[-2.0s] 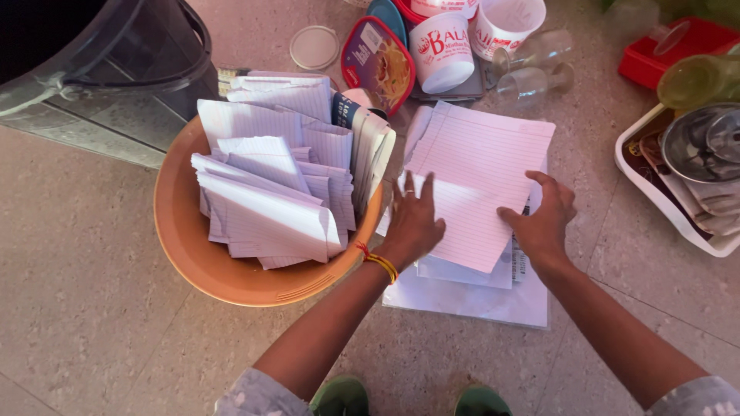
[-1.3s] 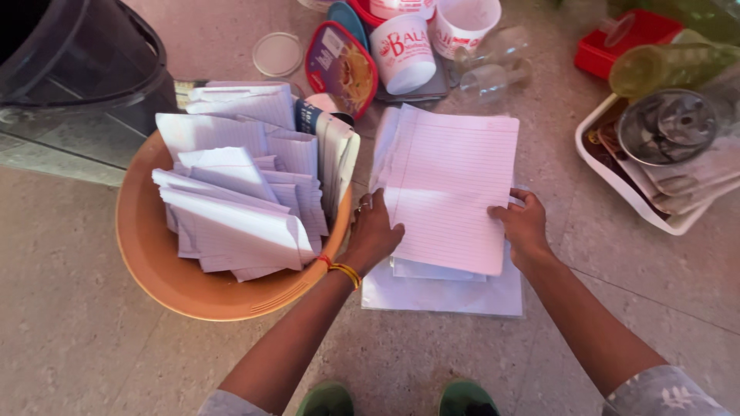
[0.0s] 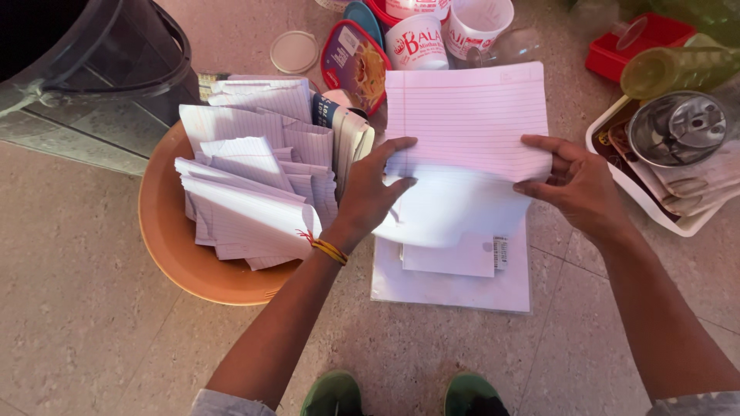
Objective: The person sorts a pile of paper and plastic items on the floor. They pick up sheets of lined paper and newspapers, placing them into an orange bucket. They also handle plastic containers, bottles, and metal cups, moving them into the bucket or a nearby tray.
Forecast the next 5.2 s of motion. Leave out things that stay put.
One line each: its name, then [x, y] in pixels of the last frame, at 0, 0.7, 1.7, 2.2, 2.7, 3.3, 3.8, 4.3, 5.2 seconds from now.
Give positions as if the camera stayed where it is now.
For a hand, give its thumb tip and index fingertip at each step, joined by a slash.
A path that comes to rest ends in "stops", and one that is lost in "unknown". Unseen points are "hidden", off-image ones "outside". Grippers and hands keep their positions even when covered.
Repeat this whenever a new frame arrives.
lined paper sheet: [460, 159] [426, 152] [440, 139] [381, 140] [246, 181] [271, 196] [271, 197] [264, 203] [264, 203]
lined paper sheet: hidden hidden [370, 154] [370, 154] [370, 154] [370, 154] [370, 154] [407, 150] [431, 164]
left hand: [417, 183]/[414, 140] [377, 148]/[378, 136] [409, 179]/[417, 135] [331, 138]/[342, 126] [211, 199]/[206, 174] [300, 222]/[223, 168] [269, 214]/[199, 165] [395, 222]/[406, 183] [428, 282]/[395, 226]
right hand: [519, 188]/[525, 142] [518, 158]/[516, 133] [502, 165]/[500, 116] [475, 130]/[476, 108] [324, 181]/[329, 169] [323, 198]/[323, 158] [411, 174]/[437, 138] [443, 166]/[480, 143] [479, 172]/[484, 175]

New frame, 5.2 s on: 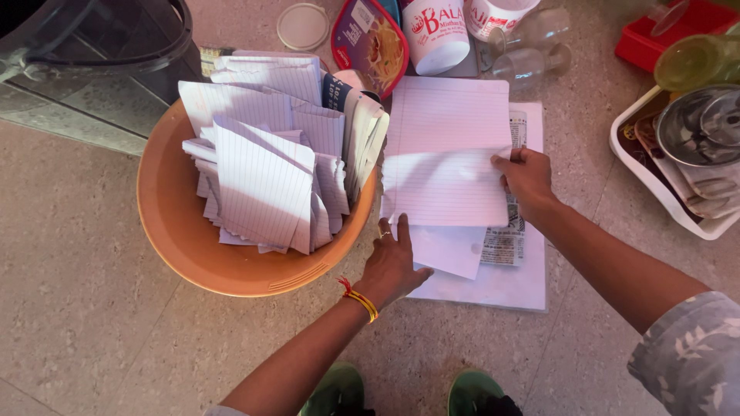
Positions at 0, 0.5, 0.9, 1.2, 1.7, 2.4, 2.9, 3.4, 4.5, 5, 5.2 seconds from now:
lined paper sheet: [447, 153] [457, 157] [453, 168] [460, 172] [477, 158] [479, 131] [372, 142] [227, 167] [233, 194] [253, 196] [249, 200]
plain white paper sheet: [449, 247] [464, 247] [456, 241] stops
left hand: [431, 274]/[399, 214] [439, 282]/[418, 244] [417, 232]/[416, 195] [413, 210]/[408, 158] [431, 194]/[433, 174] [420, 170]/[415, 117] [326, 121]/[305, 87] [185, 112]/[153, 98] [169, 167]/[159, 137] [205, 179]/[184, 136] [201, 168]/[181, 122]
right hand: [493, 160]/[497, 163] [506, 159]/[507, 167] [503, 170]/[504, 172] [508, 170]/[507, 165] [526, 174]/[529, 155] [548, 156]/[549, 129] [491, 136]/[483, 121] [356, 177]/[353, 160] [317, 225]/[314, 190] [321, 227]/[316, 191] [345, 206]/[336, 180]

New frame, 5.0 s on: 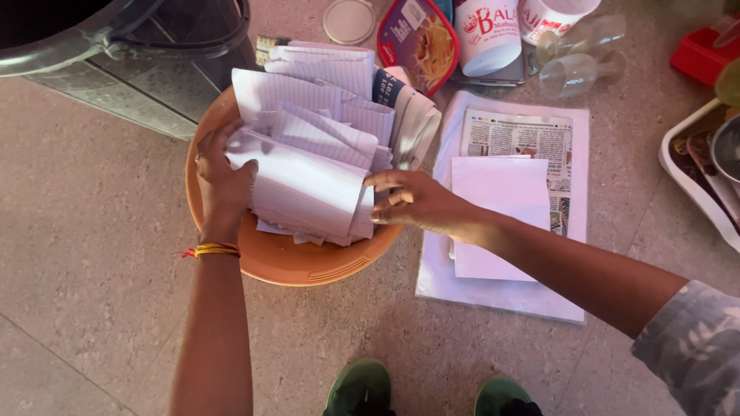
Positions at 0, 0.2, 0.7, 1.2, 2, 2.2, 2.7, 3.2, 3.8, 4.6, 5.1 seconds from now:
plain white paper sheet: [501, 206] [501, 206] [501, 206] [505, 216] [499, 211] [501, 210] [511, 216] [534, 177] [427, 124] [292, 155] [301, 156]
left hand: [256, 166]/[241, 122] [255, 155]/[241, 108] [405, 141]/[422, 102] [468, 217]/[455, 162] [478, 245]/[453, 188] [477, 240]/[455, 184] [473, 218]/[471, 188] [469, 192]/[484, 151] [349, 121]/[355, 92] [239, 142]/[242, 131] [326, 179]/[263, 128]
right hand: [371, 218]/[364, 183] [397, 199]/[386, 174] [510, 160]/[503, 149] [547, 197]/[542, 189] [544, 205]/[547, 194] [551, 212]/[557, 184] [560, 202]/[565, 168] [582, 188]/[577, 143] [485, 165]/[468, 130] [340, 193]/[317, 162] [345, 199]/[330, 146]

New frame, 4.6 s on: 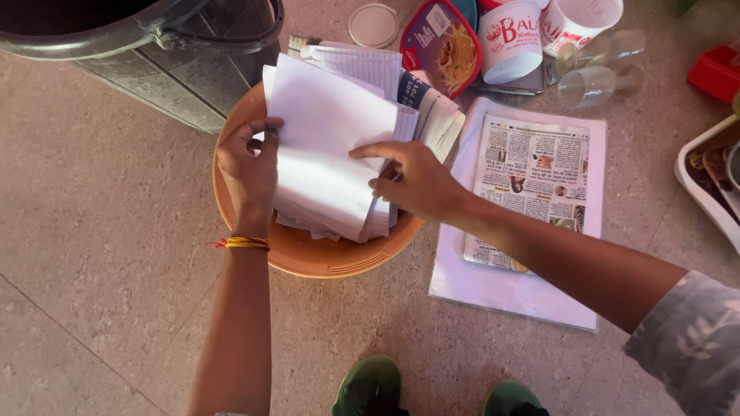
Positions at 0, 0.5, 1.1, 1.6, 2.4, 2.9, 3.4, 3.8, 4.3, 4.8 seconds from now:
folded newspaper: [530, 191] [530, 191] [530, 191] [530, 191] [530, 191] [530, 191] [529, 192] [526, 191] [544, 162] [640, 172]
left hand: [276, 133]/[280, 122] [355, 174]/[297, 121] [381, 191]/[324, 135] [383, 186]/[330, 134] [409, 172]/[352, 107] [474, 166]/[486, 106] [501, 234]/[498, 172] [493, 245]/[480, 187] [496, 231]/[489, 176] [582, 190]/[613, 134]
right hand: [373, 187]/[352, 155] [374, 194]/[363, 142] [392, 191]/[366, 147] [392, 181]/[365, 142] [425, 184]/[416, 132] [532, 167]/[544, 121] [558, 207]/[583, 168] [560, 203]/[588, 178] [575, 166]/[568, 166] [617, 136]/[601, 138]

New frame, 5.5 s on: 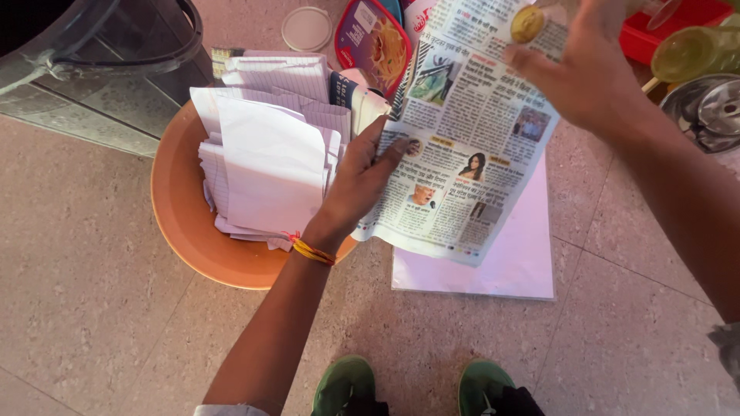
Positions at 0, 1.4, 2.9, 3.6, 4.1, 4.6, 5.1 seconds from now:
folded newspaper: [462, 127] [415, 109] [393, 102] [350, 119] [335, 129] [310, 133] [277, 139]
left hand: [407, 144]/[418, 131] [352, 128]/[342, 105] [445, 130]/[372, 84] [342, 105]/[347, 94] [300, 96]/[322, 82] [241, 116]/[245, 99] [211, 126]/[206, 114]
right hand: [509, 55]/outside [482, 109]/[459, 93] [440, 94]/[413, 80] [408, 158]/[356, 99] [393, 133]/[388, 87] [365, 140]/[372, 100] [336, 144]/[336, 131]

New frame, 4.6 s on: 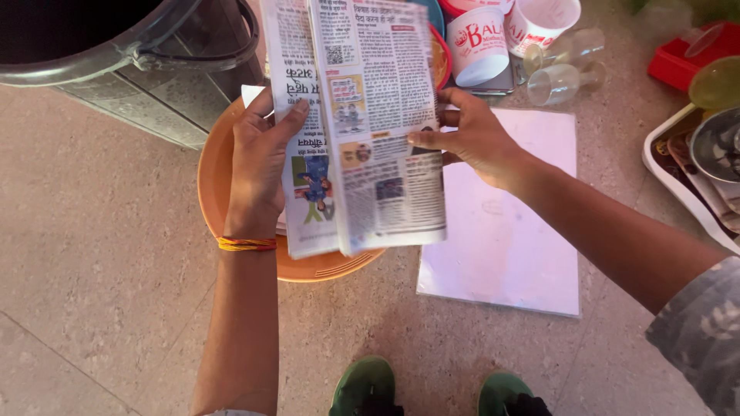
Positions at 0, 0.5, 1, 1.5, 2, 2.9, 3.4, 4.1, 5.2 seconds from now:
folded newspaper: [361, 127] [323, 131] [318, 141] [327, 141] stops
large laminated white sheet: [501, 213] [501, 213] [501, 213] [501, 213] [501, 213] [501, 213] [501, 213] [511, 213] [565, 159]
left hand: [305, 105]/[309, 89] [267, 113]/[263, 102] [259, 133]/[248, 109] [360, 155]/[339, 109] [374, 171]/[357, 121] [476, 199]/[510, 164] [448, 220]/[435, 174] [448, 214]/[443, 178] [500, 190]/[505, 126]
right hand: [413, 139]/[419, 102] [380, 141]/[378, 130] [372, 159]/[367, 173] [378, 163]/[379, 159] [416, 167]/[413, 151] [587, 185]/[579, 182] [580, 217]/[578, 209] [575, 214]/[576, 216] [660, 178]/[653, 146]

